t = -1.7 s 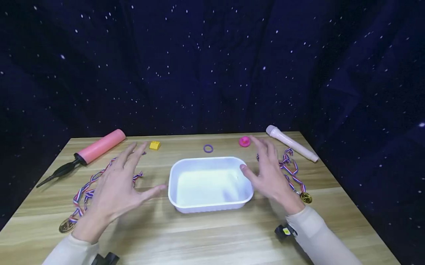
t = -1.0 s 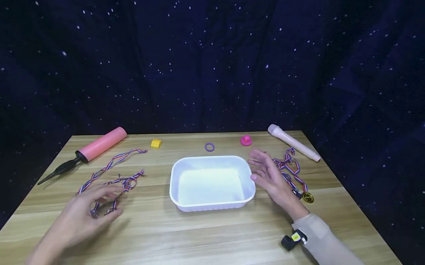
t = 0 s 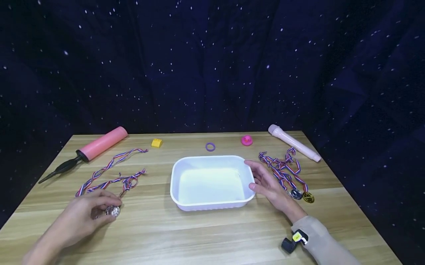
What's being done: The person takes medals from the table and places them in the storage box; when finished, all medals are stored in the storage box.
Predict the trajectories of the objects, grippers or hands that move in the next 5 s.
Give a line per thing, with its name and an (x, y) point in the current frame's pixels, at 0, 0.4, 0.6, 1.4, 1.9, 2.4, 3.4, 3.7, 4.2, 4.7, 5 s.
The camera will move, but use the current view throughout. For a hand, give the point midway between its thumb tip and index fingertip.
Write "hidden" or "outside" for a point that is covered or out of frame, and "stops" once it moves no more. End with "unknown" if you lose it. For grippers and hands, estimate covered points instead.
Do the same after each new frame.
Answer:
silver medal with striped ribbon: (113, 211) (116, 207) (117, 206) (119, 198) (125, 171) (148, 140) (191, 176) (195, 183) (198, 191) stops
left hand: (118, 207) (121, 210) (123, 207) (121, 199) (126, 170) (149, 144) (188, 175) (192, 181) (196, 190) (196, 186) (192, 179)

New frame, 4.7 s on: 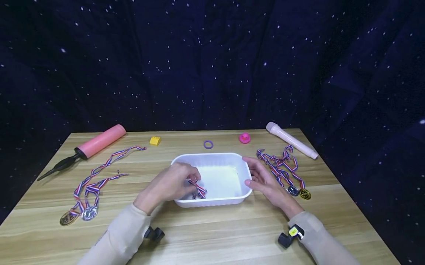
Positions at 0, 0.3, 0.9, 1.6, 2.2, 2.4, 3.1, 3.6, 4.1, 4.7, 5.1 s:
silver medal with striped ribbon: (89, 213) (89, 213) (89, 213) (89, 213) (89, 213) (89, 213) (95, 211) (105, 208) (105, 200) (112, 182) (120, 164)
left hand: (194, 184) (190, 176) (161, 161) (117, 179) (100, 198) (100, 201) (102, 208) (109, 208) (110, 200) (114, 183) (122, 166)

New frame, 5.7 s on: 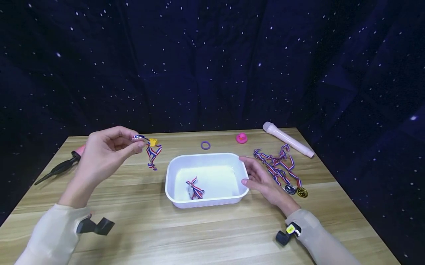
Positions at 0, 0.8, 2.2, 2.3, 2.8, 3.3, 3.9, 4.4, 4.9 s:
silver medal with striped ribbon: (140, 138) (175, 141) (186, 188) (186, 188) (187, 192) stops
left hand: (140, 143) (173, 146) (183, 184) (183, 184) (182, 182) (177, 169) (143, 158) (109, 173) (90, 202)

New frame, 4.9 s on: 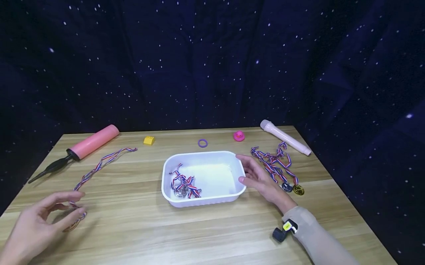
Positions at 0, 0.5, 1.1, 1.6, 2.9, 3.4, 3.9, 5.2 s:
bronze medal with striped ribbon: (70, 224) (70, 224) (81, 225) (82, 224) (92, 212) (91, 189) (87, 158) (129, 87)
left hand: (85, 201) (89, 215) (88, 220) (88, 222) (95, 210) (90, 186) (85, 160) (125, 89)

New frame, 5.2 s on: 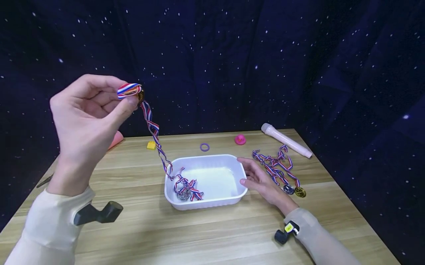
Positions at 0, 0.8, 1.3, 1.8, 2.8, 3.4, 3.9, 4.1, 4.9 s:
bronze medal with striped ribbon: (133, 93) (183, 131) (185, 156) (188, 179) (185, 194) stops
left hand: (130, 95) (178, 133) (183, 154) (186, 175) (185, 184) (175, 171) stops

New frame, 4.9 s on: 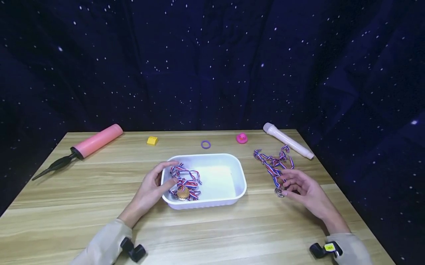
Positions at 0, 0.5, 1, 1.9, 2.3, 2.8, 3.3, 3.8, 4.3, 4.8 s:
silver medal with striped ribbon: (280, 192) (280, 192) (282, 192) (279, 189) (278, 182) (276, 171) (277, 145) (269, 118) (240, 136) (232, 155)
right hand: (276, 180) (273, 189) (272, 191) (270, 190) (269, 182) (269, 169) (272, 142) (264, 115) (235, 132) (228, 152)

